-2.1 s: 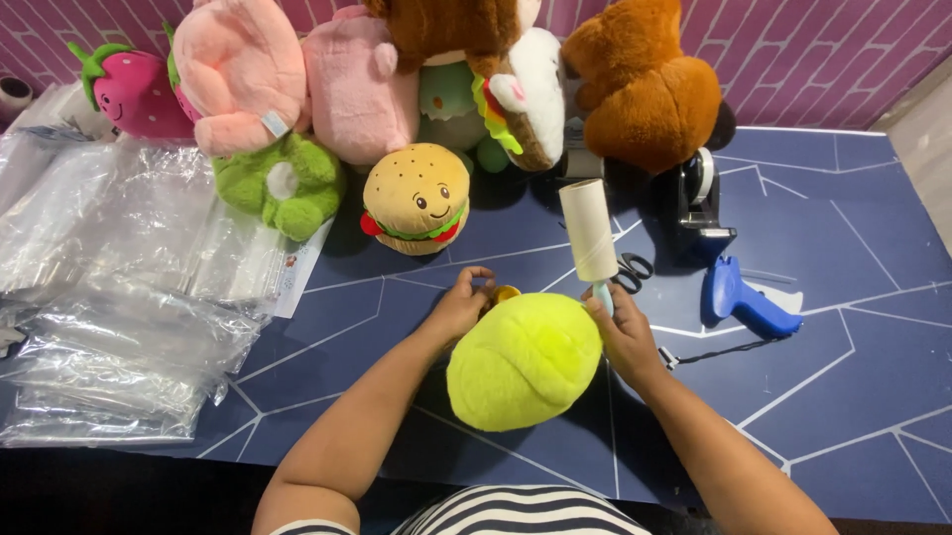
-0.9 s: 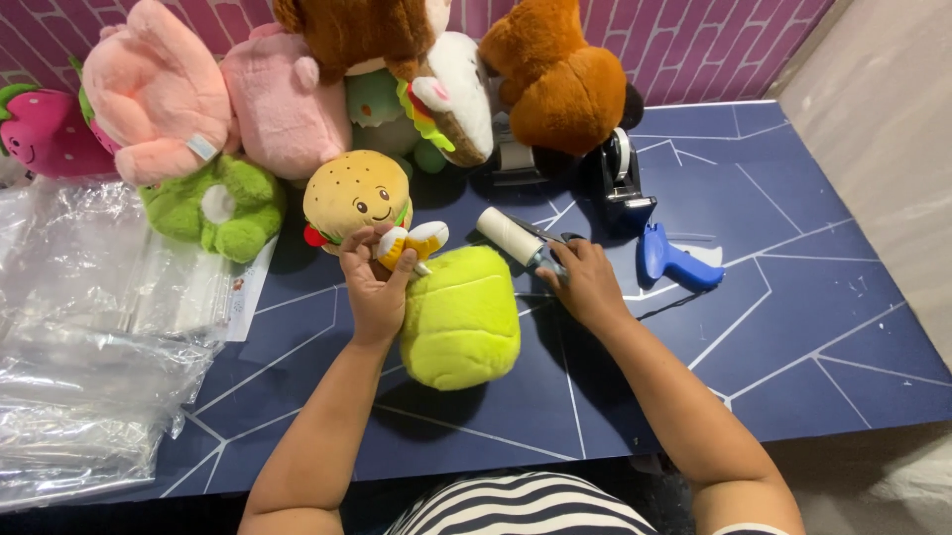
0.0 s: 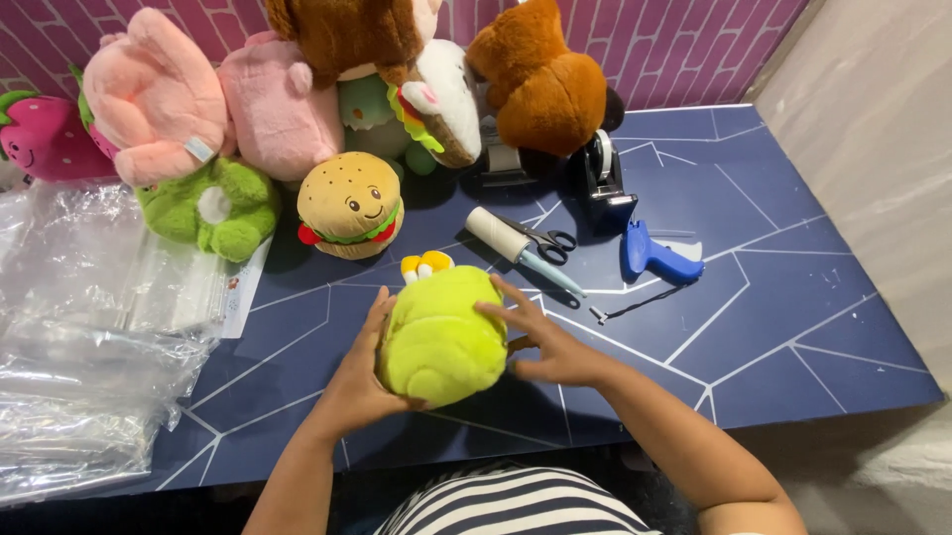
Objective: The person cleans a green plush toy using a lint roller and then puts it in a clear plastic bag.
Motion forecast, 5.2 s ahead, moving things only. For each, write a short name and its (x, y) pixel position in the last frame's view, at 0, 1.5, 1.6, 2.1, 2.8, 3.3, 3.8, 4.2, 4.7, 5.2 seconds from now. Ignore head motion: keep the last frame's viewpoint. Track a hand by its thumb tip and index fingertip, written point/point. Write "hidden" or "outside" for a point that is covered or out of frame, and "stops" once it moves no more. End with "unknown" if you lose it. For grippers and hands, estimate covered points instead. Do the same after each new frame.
lime green plush toy with yellow feet: (443, 336) (441, 294) (445, 295) (457, 305) (440, 298) (435, 297) stops
small paper tag: hidden (483, 109) (481, 132) (492, 277) (489, 301) (486, 298) (479, 298) (483, 303) (485, 307) (477, 292)
blue tagging gun: (659, 256) (659, 256) (659, 256) (659, 256) (659, 256) (659, 256) (647, 249) (654, 272) (543, 348) (508, 331)
left hand: (432, 409)/(394, 292) (420, 299)/(383, 254) (425, 300)/(390, 257) (439, 310)/(427, 241) (400, 247)/(410, 223) (471, 300)/(458, 272) (460, 295)/(446, 273) (465, 300)/(450, 273) stops
right hand: (504, 374)/(477, 302) (505, 95)/(501, 98) (504, 118)/(499, 112) (489, 258)/(483, 251) (489, 282)/(482, 284) (487, 281)/(495, 278) (656, 276)/(658, 230) (662, 298)/(675, 259) (554, 399)/(535, 316) (520, 342)/(508, 304)

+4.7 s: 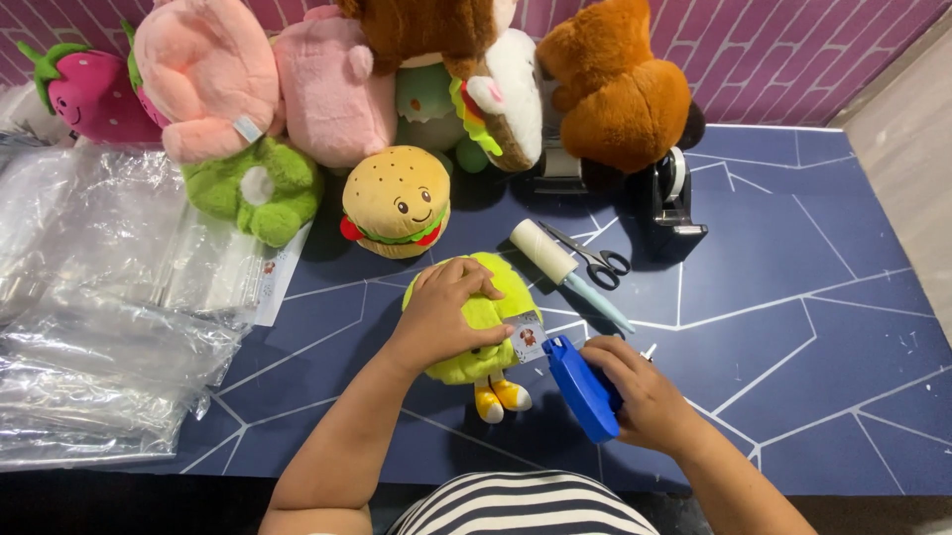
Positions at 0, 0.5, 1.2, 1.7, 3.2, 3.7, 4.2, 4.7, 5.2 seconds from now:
blue tagging gun: (583, 388) (549, 367) (550, 367) (532, 366) (526, 362) (545, 345) (545, 356) stops
left hand: (513, 329)/(498, 299) (507, 331)/(497, 298) (501, 309)/(501, 302) (505, 318)/(498, 315) (507, 333)/(497, 322) (516, 317)/(514, 306) (516, 331)/(511, 323) (517, 333)/(512, 327) (510, 321)/(507, 312)
right hand: (586, 437)/(578, 352) (558, 375)/(551, 337) (549, 358)/(545, 337) (547, 352)/(538, 336) (514, 368)/(525, 305) (552, 319)/(550, 313) (544, 334)/(541, 326) (546, 339)/(554, 342) (545, 335)/(542, 326)

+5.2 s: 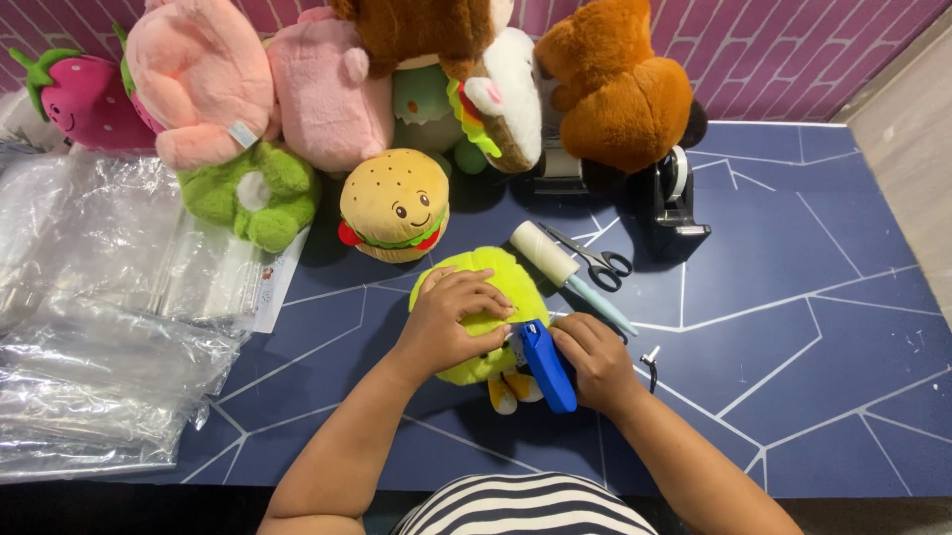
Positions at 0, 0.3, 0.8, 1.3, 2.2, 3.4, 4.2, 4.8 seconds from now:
lime green plush toy with yellow feet: (478, 317) (473, 312) (469, 313) (465, 314) (459, 313) (468, 313) (511, 317) (511, 312)
small paper tag: (515, 345) (504, 340) (506, 348) (516, 344) (505, 339) (550, 363) stops
blue tagging gun: (547, 366) (559, 373) (629, 324) (670, 308) (681, 330) stops
left hand: (511, 328)/(507, 319) (503, 316)/(497, 309) (510, 323)/(483, 312) (505, 312)/(506, 289) (494, 303)/(492, 293) (436, 365)/(390, 297) (483, 355)/(443, 295) (213, 359)/(146, 339)
right hand: (546, 343)/(543, 333) (557, 353)/(548, 337) (607, 309)/(633, 292) (686, 328)/(699, 297) (499, 360)/(498, 342) (549, 282)/(520, 258) (561, 315)/(563, 271) (562, 321)/(559, 271)

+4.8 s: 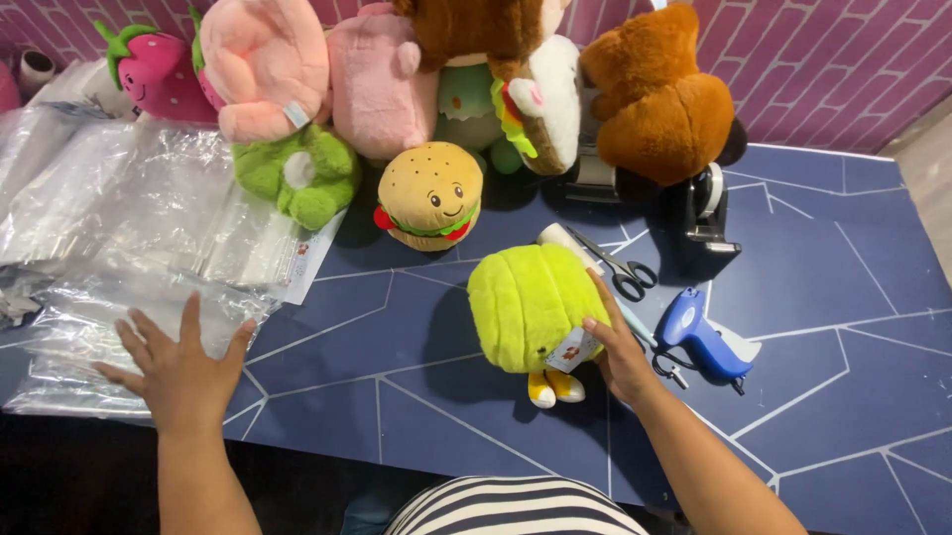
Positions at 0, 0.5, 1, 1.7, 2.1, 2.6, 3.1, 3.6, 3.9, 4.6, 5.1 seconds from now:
lime green plush toy with yellow feet: (535, 309) (536, 309) (543, 308) (542, 305) (542, 305) (542, 305) (531, 308) (545, 300) (557, 301) (672, 345) (593, 405)
clear plastic bag: hidden (153, 196) (91, 141) (443, 313) (433, 372) (431, 307) (349, 357) (350, 380) (351, 378) (478, 353) (476, 307)
left hand: (251, 320)/(193, 295) (220, 259)/(179, 202) outside/(8, 192) (250, 373)/(340, 394) (406, 358)/(448, 329) (257, 354)/(264, 346) (162, 390)/(123, 393) (194, 445)/(212, 401) (277, 460)/(260, 459) (494, 395)/(500, 379) (545, 341)/(550, 327)
right hand: (585, 321)/(587, 274) (586, 325)/(588, 275) (594, 320)/(598, 273) (510, 345)/(507, 325) (506, 340)/(505, 278) (576, 272)/(580, 227) (520, 347)/(522, 267) (556, 334)/(556, 255) (581, 346)/(576, 258) (693, 387)/(699, 293) (620, 456)/(602, 374)

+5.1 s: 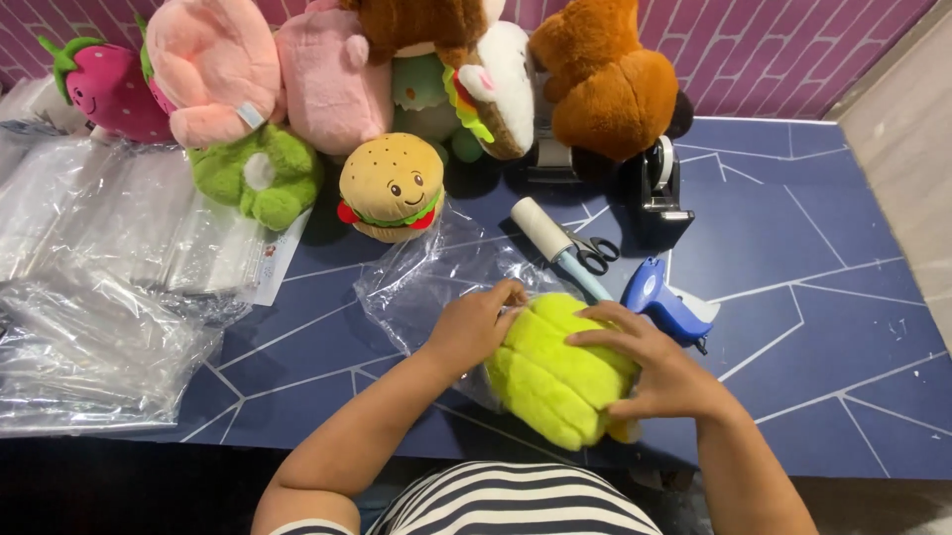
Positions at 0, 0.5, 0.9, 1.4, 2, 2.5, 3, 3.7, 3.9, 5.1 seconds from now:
lime green plush toy with yellow feet: (562, 370) (547, 385) (535, 383) (496, 362) (464, 325) (458, 294) (453, 276) (437, 263) stops
clear plastic bag: (446, 290) (449, 288) (451, 296) (471, 298) (467, 306) (467, 300) (465, 304) (468, 316) (472, 333) (484, 313)
left hand: (516, 316)/(520, 303) (503, 342)/(524, 304) (468, 408)/(473, 375) (464, 413)/(459, 364) (436, 386)/(431, 401) (438, 371)/(421, 375) (435, 351)/(435, 361) (424, 424)/(433, 406) (446, 463)/(454, 430) (421, 412)/(431, 402)
right hand: (593, 419)/(571, 342) (574, 397)/(547, 307) (603, 422)/(556, 329) (549, 393)/(549, 324) (520, 365)/(534, 332) (514, 346)/(532, 304) (520, 336)/(521, 302) (570, 350)/(550, 358) (585, 375)/(533, 364) (589, 375)/(565, 367)

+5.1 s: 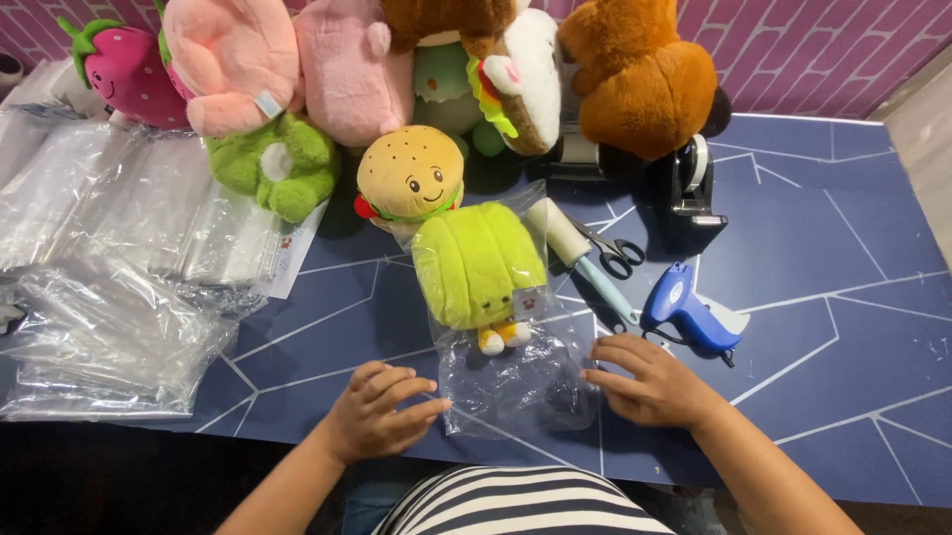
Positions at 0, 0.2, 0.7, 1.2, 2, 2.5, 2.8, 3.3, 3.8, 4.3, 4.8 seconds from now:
clear plastic bag: (501, 315) (495, 314) (496, 321) (491, 329) (483, 324) stops
left hand: (434, 413)/(445, 405) (470, 450)/(444, 394) (428, 433)/(438, 400) (428, 448)/(443, 433) (411, 416)/(426, 403) (410, 406)/(432, 399) (413, 411)/(414, 434) (419, 410)/(408, 424) (419, 420)/(437, 421) (399, 426)/(422, 420) (416, 405)/(407, 421)
right hand: (608, 383)/(583, 374) (569, 421)/(567, 375) (602, 382)/(578, 359) (608, 393)/(584, 385) (581, 400)/(575, 402) (574, 378)/(574, 389) (570, 383)/(593, 396) (582, 385)/(570, 390) (586, 395)/(563, 389) (561, 393)/(558, 382) (566, 379)/(570, 374)

